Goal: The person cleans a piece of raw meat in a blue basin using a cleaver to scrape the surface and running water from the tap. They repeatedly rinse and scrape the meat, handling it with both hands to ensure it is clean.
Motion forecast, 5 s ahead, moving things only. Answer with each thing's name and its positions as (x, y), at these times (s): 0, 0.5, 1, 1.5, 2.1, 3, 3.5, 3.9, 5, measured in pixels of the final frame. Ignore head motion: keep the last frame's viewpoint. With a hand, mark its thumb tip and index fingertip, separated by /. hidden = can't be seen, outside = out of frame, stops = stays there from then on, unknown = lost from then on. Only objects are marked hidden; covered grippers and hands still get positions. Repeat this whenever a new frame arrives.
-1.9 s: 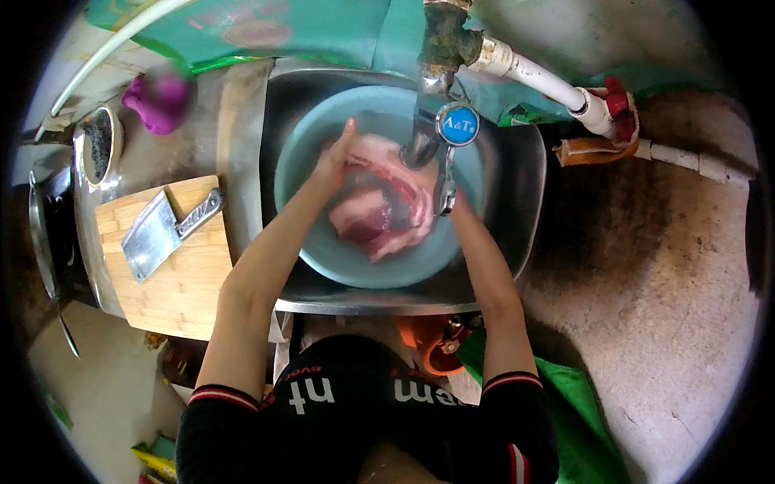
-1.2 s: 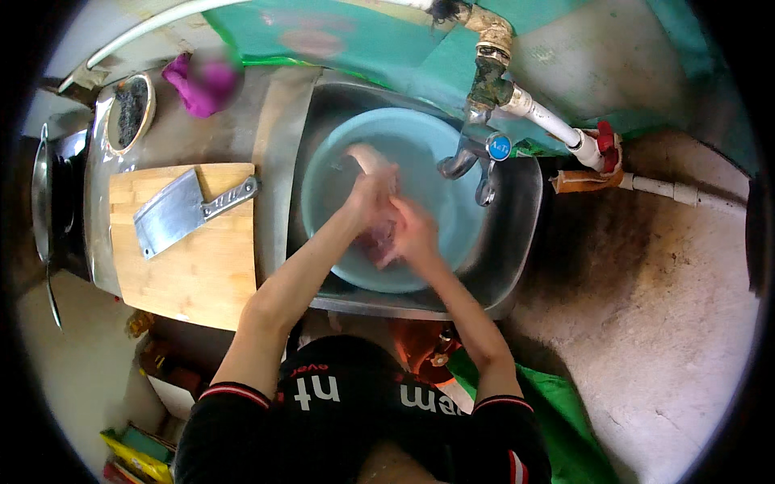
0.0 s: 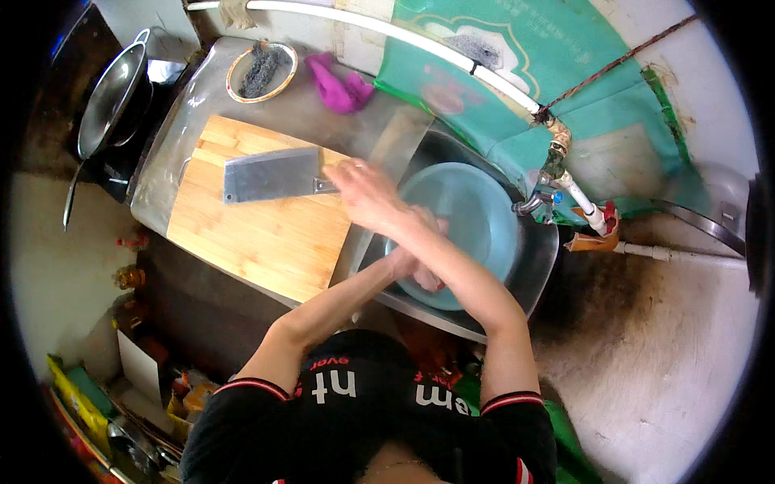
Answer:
steel cleaver: (281, 175) (398, 190) (473, 276) (481, 262) (474, 273) (498, 263) (470, 278) (485, 288) (516, 266)
strip of raw pork belly: (426, 248) (420, 259) (450, 250) (444, 249) (442, 246) (445, 251) (448, 254) (451, 257) (450, 268)
left hand: (444, 255)/(444, 247) (439, 244)/(445, 235) (460, 254)/(466, 233) (445, 265)/(458, 242) (443, 264)/(452, 249) (445, 271)/(452, 250) (459, 264)/(464, 249) (454, 273)/(459, 242) (453, 283)/(462, 266)
right hand: (353, 191)/(337, 170) (436, 239)/(435, 208) (490, 309)/(499, 312) (496, 298)/(504, 303) (484, 304)/(496, 307) (506, 301)/(516, 304) (492, 321)/(506, 323) (502, 320)/(514, 325) (517, 308)/(529, 310)

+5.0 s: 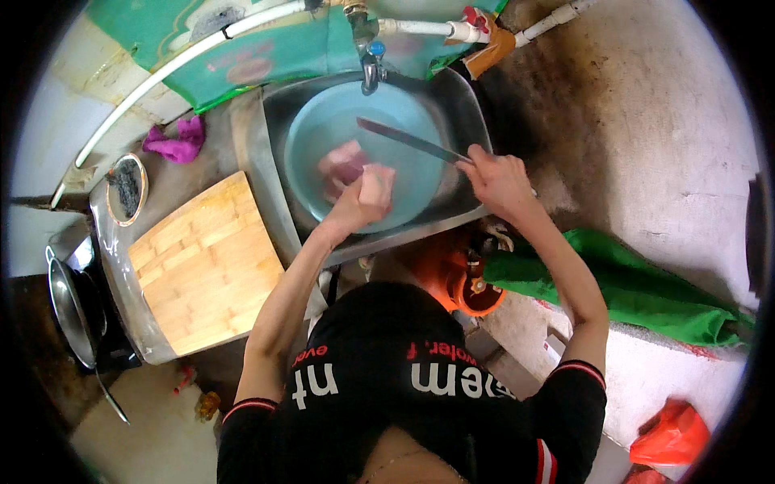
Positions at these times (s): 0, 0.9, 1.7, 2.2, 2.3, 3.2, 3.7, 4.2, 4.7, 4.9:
steel cleaver: (414, 142) (410, 135) (423, 160) (398, 188) (393, 187) (397, 175) (397, 174) (401, 166) (405, 172) (399, 183)
strip of raw pork belly: (375, 189) (359, 181) (338, 158) (337, 146) (338, 147) (337, 146) (337, 146) (336, 143) (344, 146) (347, 153)
left hand: (387, 200)/(387, 177) (378, 202)/(379, 170) (361, 185)/(356, 149) (331, 144)/(347, 139) (326, 149)/(346, 144) (346, 153)/(358, 155) (334, 145)/(360, 155) (349, 157)/(360, 152) (358, 159)/(360, 158) (360, 165)/(362, 159)
right hand: (459, 176)/(473, 168) (461, 163)/(477, 166) (461, 185)/(476, 189) (477, 203)/(467, 188) (474, 197)/(464, 182) (469, 176)/(465, 159) (464, 179)/(464, 159) (466, 179)/(468, 159) (474, 183)/(471, 164) (471, 188)/(470, 169)

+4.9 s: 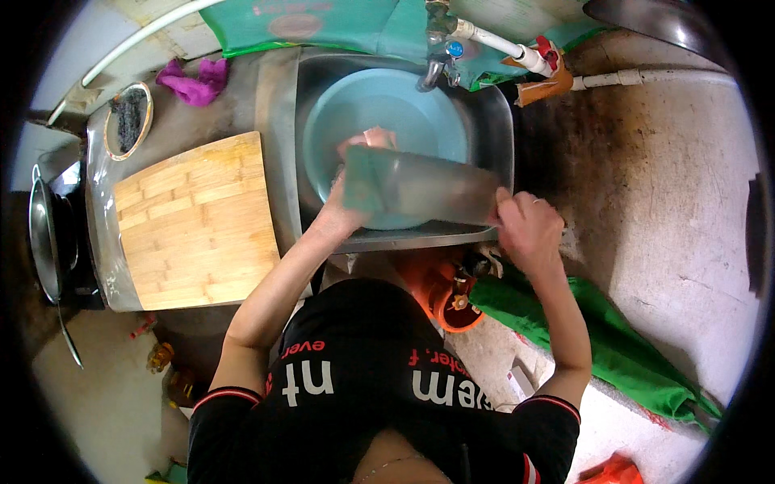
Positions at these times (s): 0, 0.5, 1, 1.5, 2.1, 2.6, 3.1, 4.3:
steel cleaver: (426, 188) (429, 193) (423, 202) (477, 132) (457, 151) (481, 169) (481, 183) (423, 191)
strip of raw pork belly: (379, 140) (382, 144) (383, 153) (373, 158) (367, 156) (391, 124) (379, 164) (389, 172)
left hand: (390, 158)/(391, 151) (394, 156)/(381, 145) (391, 154)/(376, 146) (384, 183)/(368, 141) (397, 192)/(387, 133) (377, 113)/(390, 99) (355, 153)/(355, 152) (399, 183)/(393, 157)
right hand: (497, 213)/(502, 195) (499, 223)/(502, 208) (499, 230)/(502, 222) (497, 202)/(505, 207) (483, 207)/(490, 211) (495, 220)/(497, 220) (490, 231)/(492, 227) (457, 223)/(466, 226)

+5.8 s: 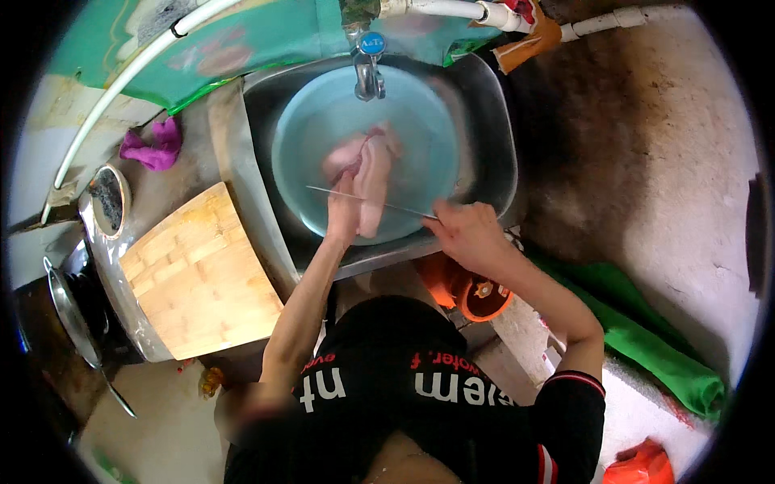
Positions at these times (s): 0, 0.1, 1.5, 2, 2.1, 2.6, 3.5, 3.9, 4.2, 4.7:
steel cleaver: (378, 203) (391, 196) (387, 139) (372, 147) (365, 153) (368, 142) (367, 134) (345, 209) (356, 163) (345, 230)
strip of raw pork belly: (374, 181) (375, 179) (356, 188) (354, 192) (352, 194) (361, 187) (359, 193) (359, 189) stops
left hand: (348, 173)/(360, 171) (348, 173)/(363, 172) (347, 174)/(366, 183) (348, 173)/(366, 182) (344, 171)/(365, 183) (345, 170)/(365, 178) (346, 175)/(366, 189) (342, 178)/(366, 180) stops
right hand: (435, 212)/(447, 210) (434, 208)/(449, 207) (421, 176)/(435, 180) (410, 179)/(427, 181) (411, 180)/(425, 180) (407, 171)/(421, 168) (409, 171)/(419, 171) (399, 226)/(409, 218) (408, 197)/(419, 193) (402, 231)/(408, 221)

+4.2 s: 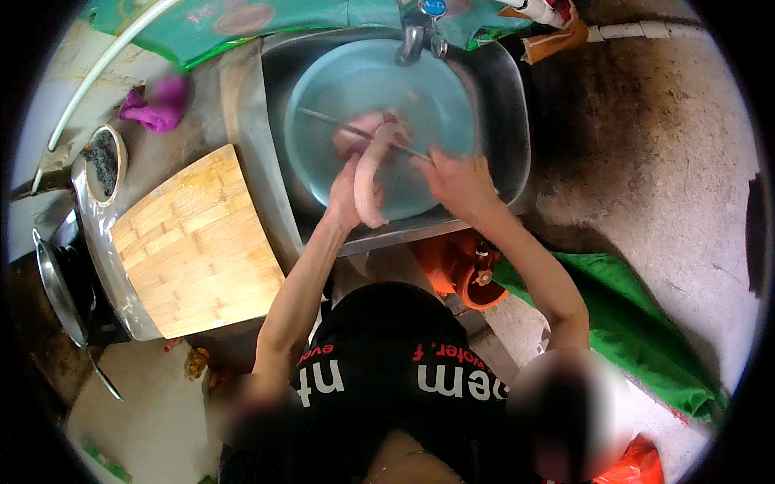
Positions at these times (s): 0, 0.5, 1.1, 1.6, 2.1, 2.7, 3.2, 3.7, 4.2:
steel cleaver: (373, 137) (357, 205) (379, 134) (363, 185) (369, 175) (365, 199) (375, 167) (383, 134) (372, 150)
left hand: (353, 155)/(377, 162) (355, 154)/(372, 161) (355, 157)/(379, 154) (377, 195)/(367, 165) (387, 202)/(369, 162) (385, 191)/(366, 153) (383, 196)/(368, 158) stops
right hand: (424, 176)/(436, 172) (416, 210)/(423, 200) (431, 166)/(444, 162) (426, 203)/(442, 197) (426, 190)/(437, 184) (422, 199)/(434, 189) (424, 181)/(431, 171) (429, 170)/(445, 167) (422, 175)/(437, 167)

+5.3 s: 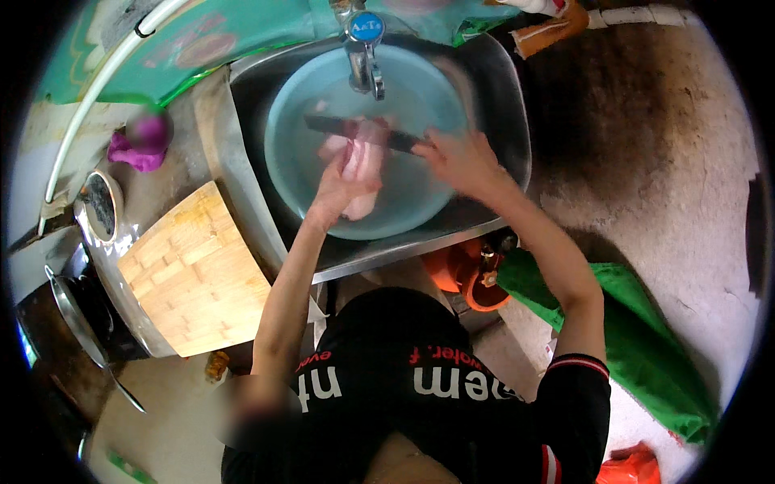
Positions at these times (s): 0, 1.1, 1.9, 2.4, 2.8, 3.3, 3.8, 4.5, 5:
steel cleaver: (373, 134) (359, 153) (379, 127) (371, 169) (377, 159) (395, 128) (370, 181) (369, 131) (345, 184)
left hand: (376, 185)/(352, 148) (370, 175)/(352, 138) (361, 192)/(366, 161) (362, 189)/(369, 156) (362, 193)/(373, 164) (385, 174)/(380, 146) (385, 187)/(369, 148) (377, 192)/(369, 154) (366, 178)/(365, 148)
right hand: (417, 156)/(428, 143) (406, 170)/(424, 168) (423, 163)/(436, 160) (416, 180)/(432, 176) (421, 181)/(437, 176) (445, 159)/(464, 159) (430, 190)/(444, 183) (416, 155)/(434, 153) (396, 189)/(413, 182)

